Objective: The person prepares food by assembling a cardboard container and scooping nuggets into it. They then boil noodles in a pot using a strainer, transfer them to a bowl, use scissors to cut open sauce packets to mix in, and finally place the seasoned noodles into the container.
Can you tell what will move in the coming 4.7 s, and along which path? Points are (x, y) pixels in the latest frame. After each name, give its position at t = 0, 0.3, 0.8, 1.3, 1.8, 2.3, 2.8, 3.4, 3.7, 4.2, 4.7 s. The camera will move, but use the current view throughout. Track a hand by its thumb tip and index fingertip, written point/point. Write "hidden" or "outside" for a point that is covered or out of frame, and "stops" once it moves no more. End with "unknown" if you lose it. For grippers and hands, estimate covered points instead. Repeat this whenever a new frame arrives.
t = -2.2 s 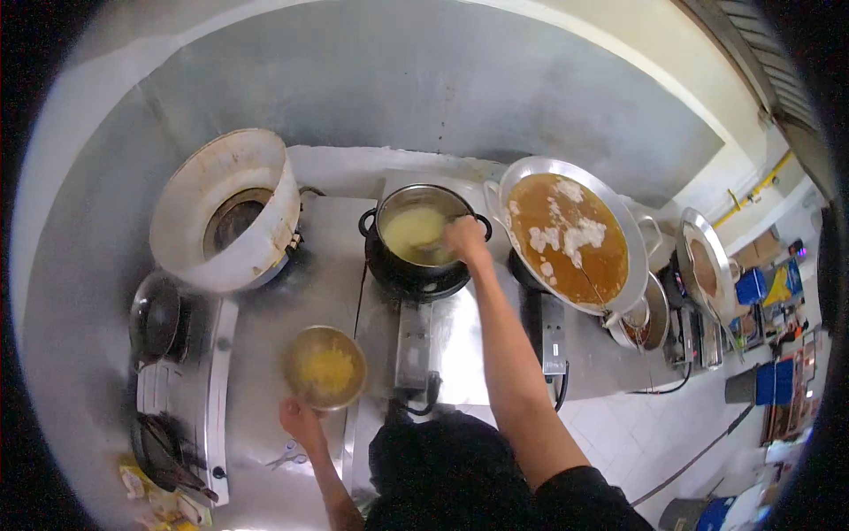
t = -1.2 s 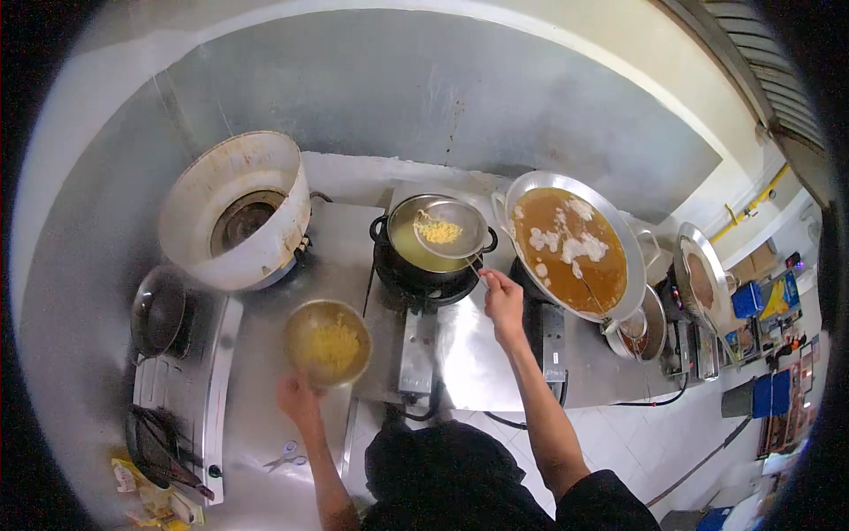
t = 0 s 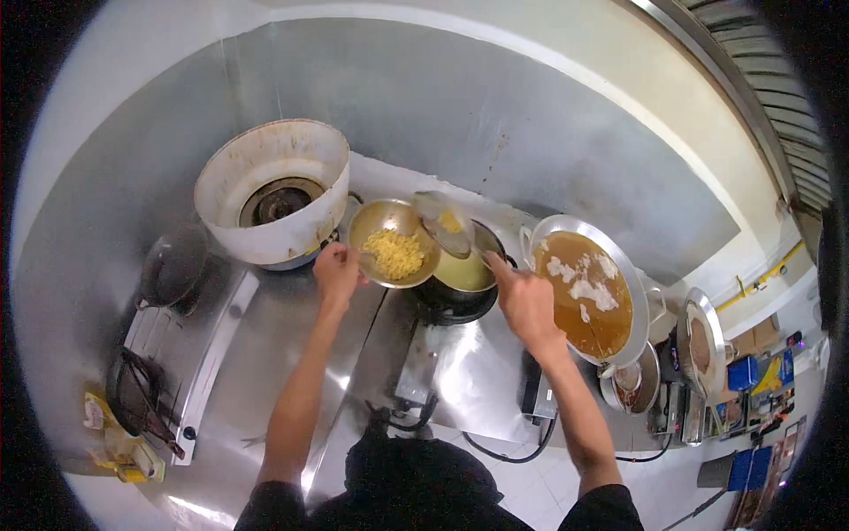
steel mixing bowl: (393, 243) (395, 242) (391, 273) (438, 402) (538, 495) outside outside outside outside (702, 528) (720, 518)
wire mesh strainer: (446, 224) (425, 225) (467, 259) (462, 276) hidden hidden hidden hidden hidden hidden hidden
metal spoon: (367, 252) (368, 255) (357, 286) (398, 390) (537, 510) outside outside outside outside outside (716, 524)
yellow noodles: (394, 254) (399, 254) (400, 278) (460, 390) (539, 496) outside outside outside outside (702, 525) (720, 515)
left hand: (354, 248)/(352, 255) (359, 247)/(357, 255) (353, 287)/(347, 288) (392, 403)/(387, 397) (509, 488)/(504, 488) (580, 528)/(577, 526) (630, 528)/(627, 527) (666, 528)/(665, 527) outside/(681, 530) (704, 519)/(703, 519) (722, 509)/(722, 508)
right hand: (507, 280)/(497, 255) (495, 289)/(480, 260) (498, 272)/(498, 274) (412, 398)/(409, 385) (540, 528)/outside outside outside outside outside outside (717, 527)/(714, 527)

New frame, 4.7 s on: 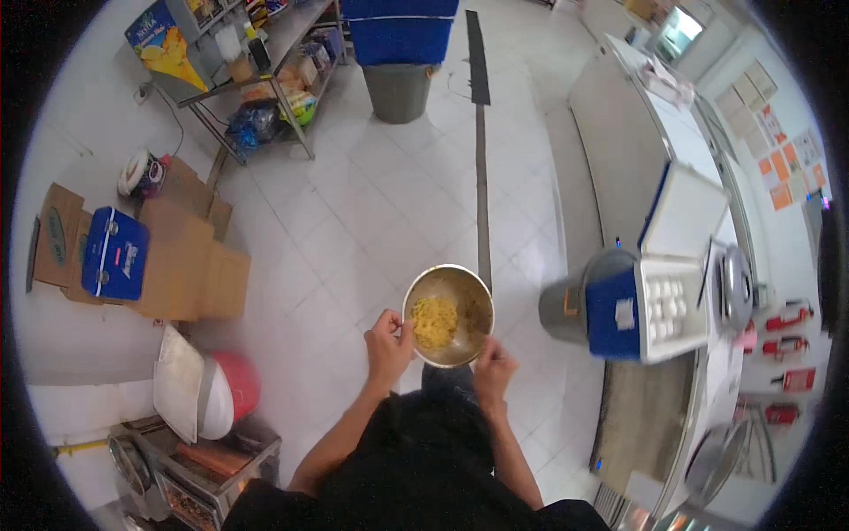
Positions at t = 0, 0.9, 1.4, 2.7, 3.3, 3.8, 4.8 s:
steel mixing bowl: (448, 316) (522, 36) outside outside outside outside outside
metal spoon: (475, 325) (528, 58) (518, 14) outside outside outside outside
yellow noodles: (434, 321) (515, 38) outside outside outside outside outside
left hand: (409, 318)/(402, 324) (503, 42)/(499, 44) (501, 3)/(499, 4) outside outside outside outside
right hand: (486, 338)/(478, 340) (537, 59)/(534, 67) (529, 13)/(529, 19) outside outside outside outside

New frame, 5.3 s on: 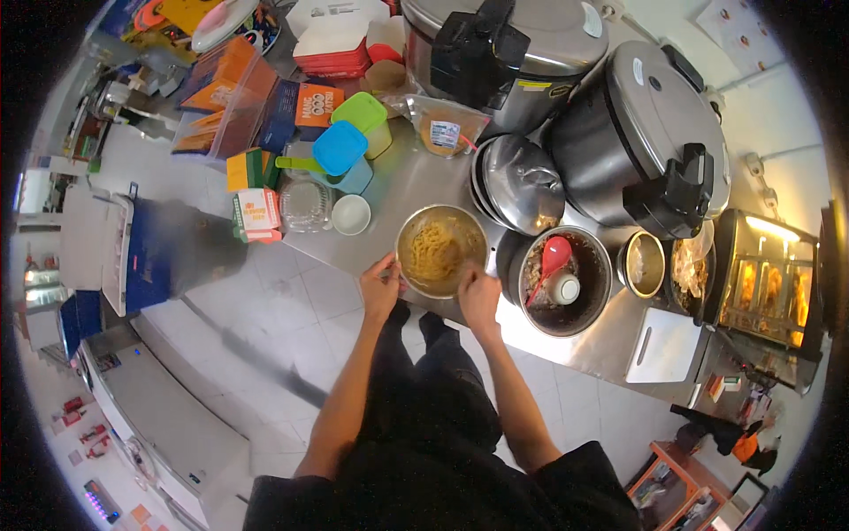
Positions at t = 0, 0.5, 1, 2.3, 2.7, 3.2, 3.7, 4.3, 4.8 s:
orange cardboard food container: hidden hidden (184, 138) (202, 222) (391, 438) (568, 432) (638, 386) (651, 375) (644, 365)
left hand: (399, 263)/(397, 252) (396, 257)/(398, 251) (201, 156)/(199, 150) (218, 211)/(216, 174) (333, 447)/(374, 455) (537, 400)/(561, 392) (614, 379)/(646, 358) (619, 388)/(640, 352) (607, 396)/(626, 357)
right hand: (465, 267)/(463, 274) (460, 287)/(461, 287) (461, 247)/(472, 246) (235, 236)/(278, 239) (457, 416)/(462, 404) (576, 439)/(594, 455) (630, 389)/(648, 393) (669, 363)/(653, 360) (655, 347)/(647, 336)

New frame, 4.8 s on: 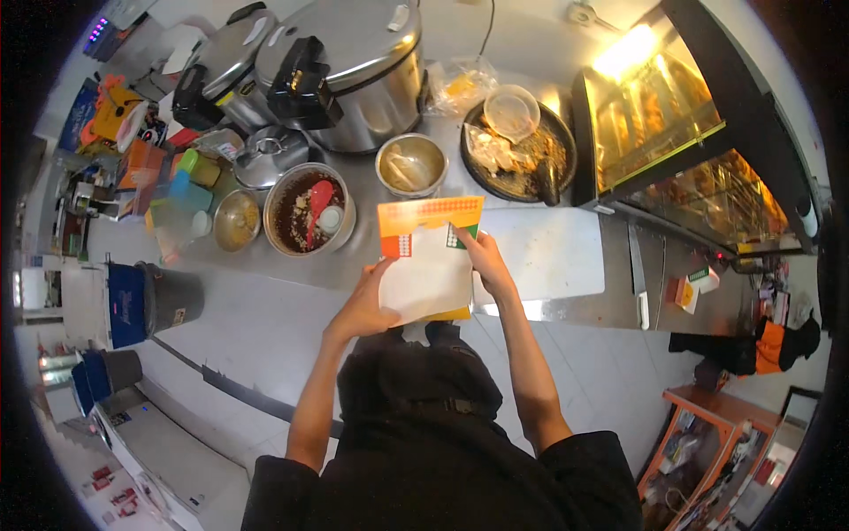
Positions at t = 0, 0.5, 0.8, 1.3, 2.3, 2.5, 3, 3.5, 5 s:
steel mixing bowl: (237, 220) (237, 220) (237, 220) (237, 220) (237, 220) (237, 220) (238, 221) (220, 212) (408, 236)
metal spoon: hidden hidden hidden hidden hidden hidden (239, 220) (220, 202) (433, 269)
orange cardboard food container: (428, 262) (430, 277) (420, 283) (431, 285) (403, 232) (413, 247) stops
yellow noodles: (236, 226) (236, 226) (236, 226) (236, 226) (236, 226) (236, 226) (243, 226) (229, 213) (411, 264)
left hand: (391, 310)/(392, 258) (390, 318)/(400, 263) (379, 294)/(388, 262) (392, 283)/(404, 254) (372, 248)/(374, 231) (373, 273)/(363, 243) (232, 242)/(234, 244) (211, 228)/(208, 224) (376, 238)/(380, 231)
right hand: (451, 239)/(451, 234) (401, 231)/(413, 191) (418, 283)/(426, 265) (443, 238)/(447, 225) (417, 239)/(417, 229) (431, 245)/(429, 236) (262, 240)/(263, 227) (266, 235)/(259, 218) (440, 286)/(442, 273)

